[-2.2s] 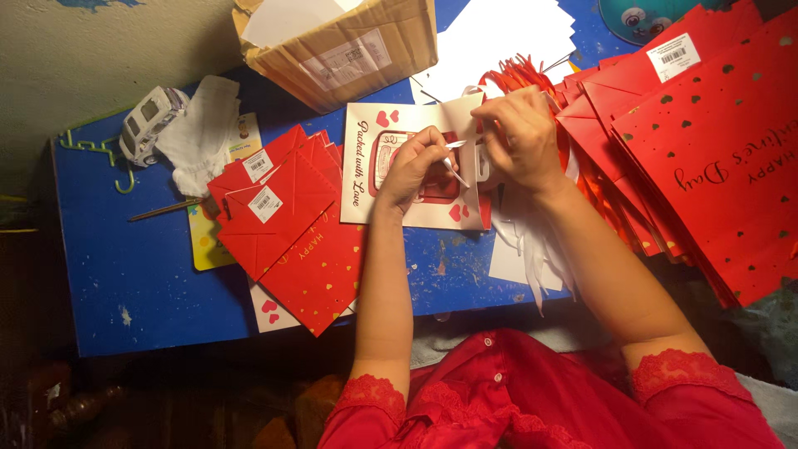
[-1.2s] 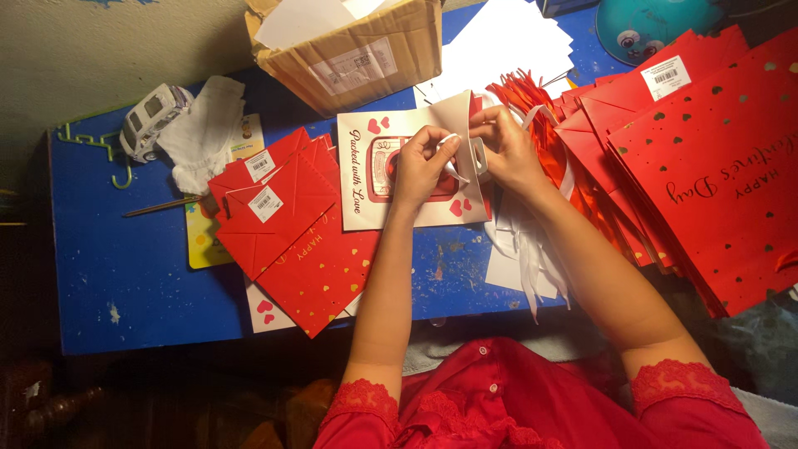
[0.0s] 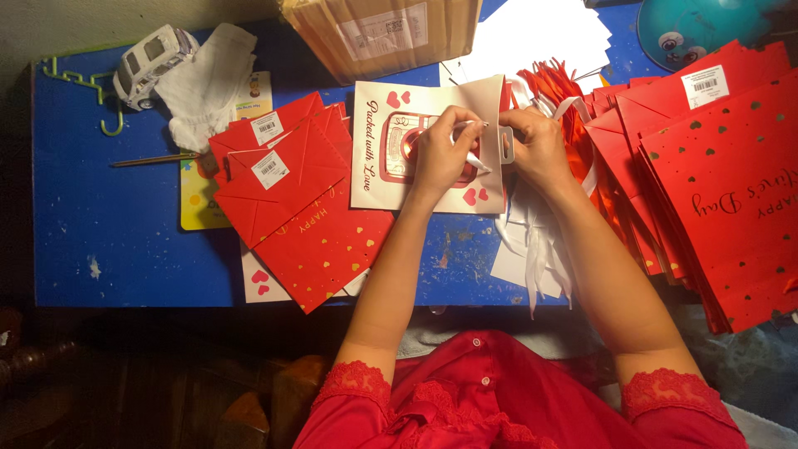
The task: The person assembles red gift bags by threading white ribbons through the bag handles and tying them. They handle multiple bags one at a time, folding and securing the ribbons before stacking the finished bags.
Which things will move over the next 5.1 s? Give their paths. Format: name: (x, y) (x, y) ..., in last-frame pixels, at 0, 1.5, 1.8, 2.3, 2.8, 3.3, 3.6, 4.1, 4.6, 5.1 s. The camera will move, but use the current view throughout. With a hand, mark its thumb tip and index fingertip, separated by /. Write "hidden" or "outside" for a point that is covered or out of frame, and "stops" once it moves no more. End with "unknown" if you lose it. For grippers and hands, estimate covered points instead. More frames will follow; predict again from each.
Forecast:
white ribbon handle: (469, 150) (464, 150) (463, 151) (461, 154) (460, 155) (460, 155) (460, 154) (462, 154) (459, 162) (459, 163)

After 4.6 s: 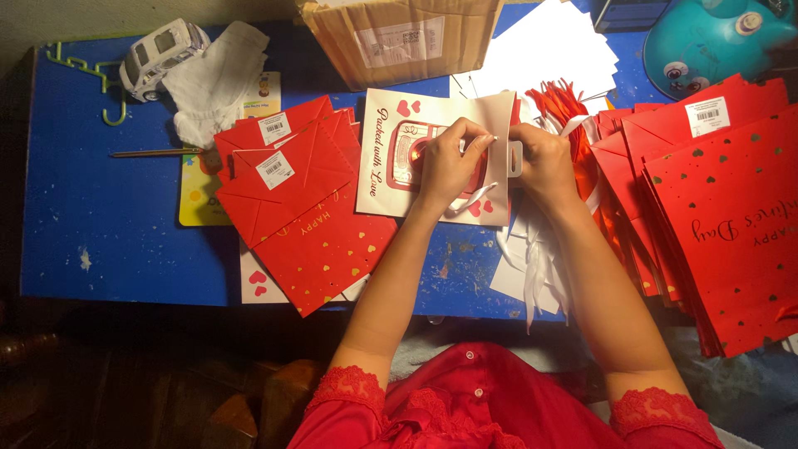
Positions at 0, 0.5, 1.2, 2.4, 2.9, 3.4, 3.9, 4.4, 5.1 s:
white 'Packed with Love' gift bag: (435, 156) (436, 156) (438, 155) (440, 155) (439, 153) (435, 146) (432, 138) stops
white ribbon handle: (464, 175) (463, 175) (461, 181) (460, 190) (411, 140) (401, 134) (403, 128) (402, 131) (402, 137)
left hand: (490, 136)/(482, 135) (484, 131)/(476, 134) (492, 140)/(491, 135) (480, 123)/(479, 123) (506, 188)/(490, 164) (505, 169)/(479, 152) (489, 143)/(475, 130) (489, 144)/(475, 145) (489, 147)/(471, 156)
right hand: (501, 150)/(504, 135) (506, 141)/(508, 132) (507, 138)/(505, 130) (506, 139)/(508, 131) (510, 134)/(510, 125) (507, 143)/(497, 127) (498, 152)/(493, 138) stops

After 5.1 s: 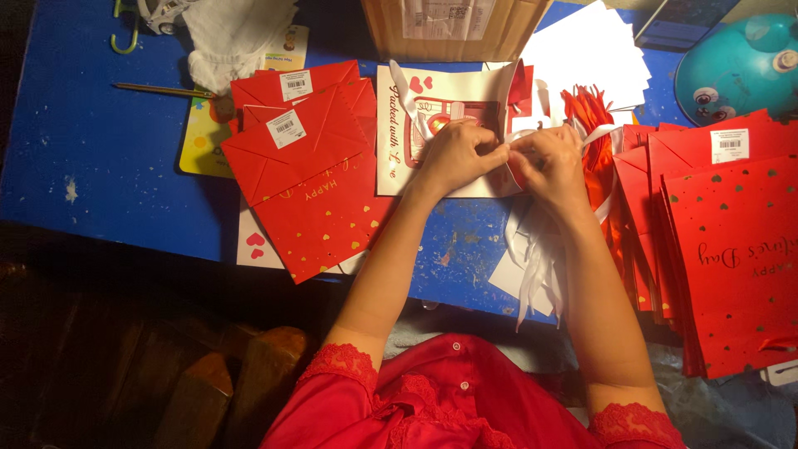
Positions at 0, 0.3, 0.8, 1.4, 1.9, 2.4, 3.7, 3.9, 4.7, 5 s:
white ribbon handle: (421, 125) (513, 139) (440, 128) (438, 125) (441, 127) (483, 146) (496, 145) (498, 145) (500, 143) (514, 144)
left hand: (506, 149)/(486, 155) (505, 146)/(477, 155) (509, 148)/(486, 153) (509, 147)/(486, 153) (510, 149)/(486, 154) (510, 154)/(501, 144) stops
right hand: (513, 155)/(517, 147) (528, 139)/(534, 128) (518, 150)/(520, 146) (512, 154)/(514, 146) (515, 154)/(515, 142) (519, 152)/(524, 147) (526, 152)/(529, 131) (524, 153)/(525, 138) (519, 153)/(521, 138) (526, 143)/(532, 140)

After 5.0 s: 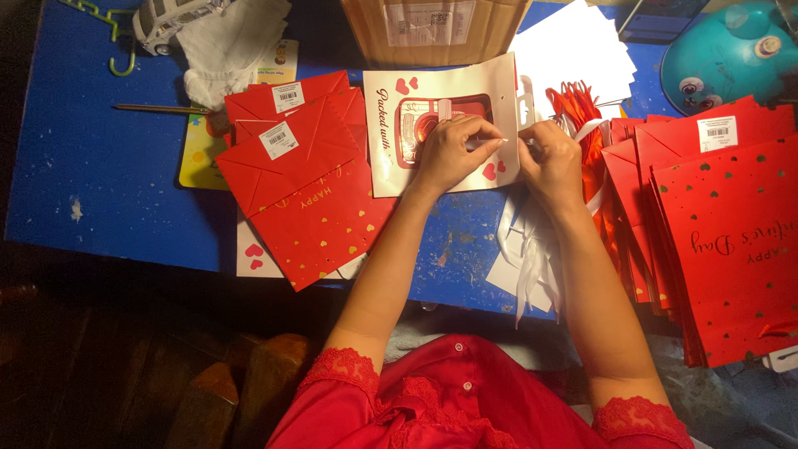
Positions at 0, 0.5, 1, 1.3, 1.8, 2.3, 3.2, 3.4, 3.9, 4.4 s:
white ribbon handle: (505, 141) (501, 142) (507, 144) (506, 145) (510, 144) (505, 146) (511, 147) (513, 147) (517, 149) (532, 144)
right hand: (517, 140)/(523, 137) (511, 157)/(515, 135) (514, 143)/(520, 140) (513, 152)/(520, 133) (521, 145)/(529, 141) (518, 146)/(524, 139) (517, 149)/(516, 136) (516, 150)/(514, 136) (514, 152)/(516, 140) (534, 142)/(538, 140)

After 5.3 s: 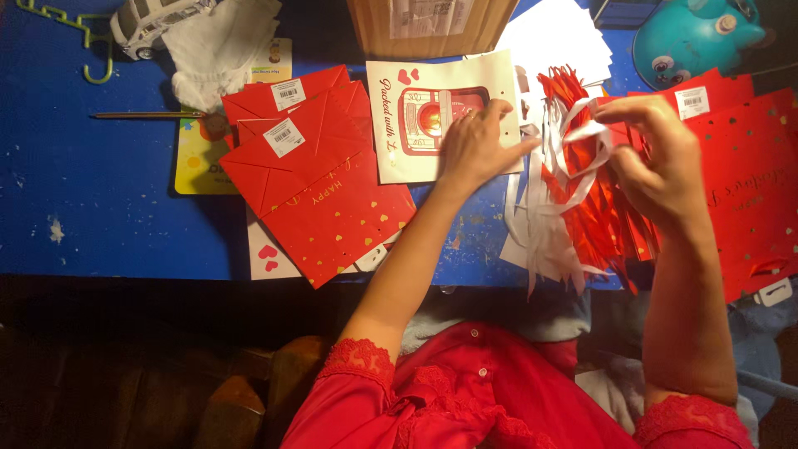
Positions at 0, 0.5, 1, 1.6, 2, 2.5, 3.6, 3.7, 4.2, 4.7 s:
white 'Packed with Love' gift bag: (444, 120) (428, 122) (436, 119) (469, 150) (427, 130) (430, 147) stops
white ribbon handle: hidden hidden hidden (494, 139) (491, 118) (482, 131) (480, 149) (479, 148) (474, 146) (471, 146)
left hand: (532, 144)/(504, 113) (501, 142)/(485, 106) (448, 141)/(446, 131) (455, 149)/(485, 120) (479, 142)/(492, 131) (490, 113)/(481, 102) (476, 134)/(470, 137) (475, 132)/(469, 137) stops
right hand: (626, 142)/(608, 120) outside (542, 156)/(543, 117) (485, 152)/(508, 148) (510, 113)/(514, 113) (513, 92)/(499, 116) (504, 116)/(490, 116) (502, 120)/(488, 118) (491, 130)/(489, 122) (496, 128)/(496, 119)

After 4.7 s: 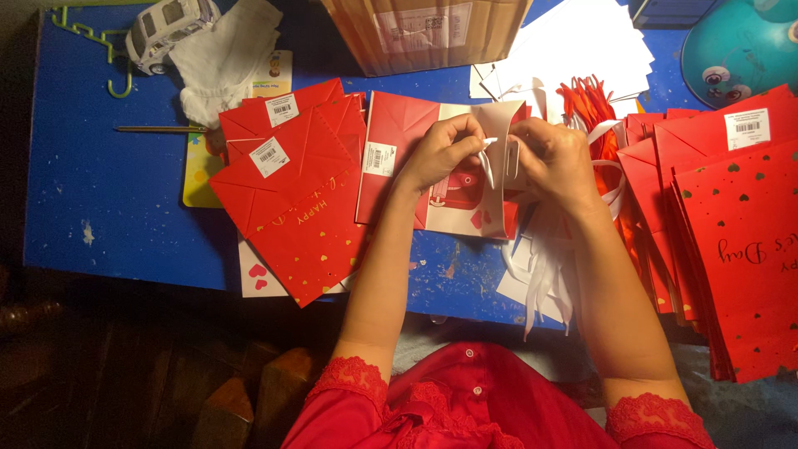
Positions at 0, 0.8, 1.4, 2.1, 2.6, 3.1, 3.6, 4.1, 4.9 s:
white ribbon handle: (485, 160) (483, 164) (479, 163) (474, 168) (471, 172) (468, 173) stops
left hand: (486, 139)/(481, 145) (497, 137)/(487, 137) (488, 127)/(483, 135) (487, 121)/(484, 129) (495, 138)/(491, 140) (504, 141)/(498, 136) (496, 132)/(484, 137) (497, 138)/(491, 141) (492, 126)/(487, 131)

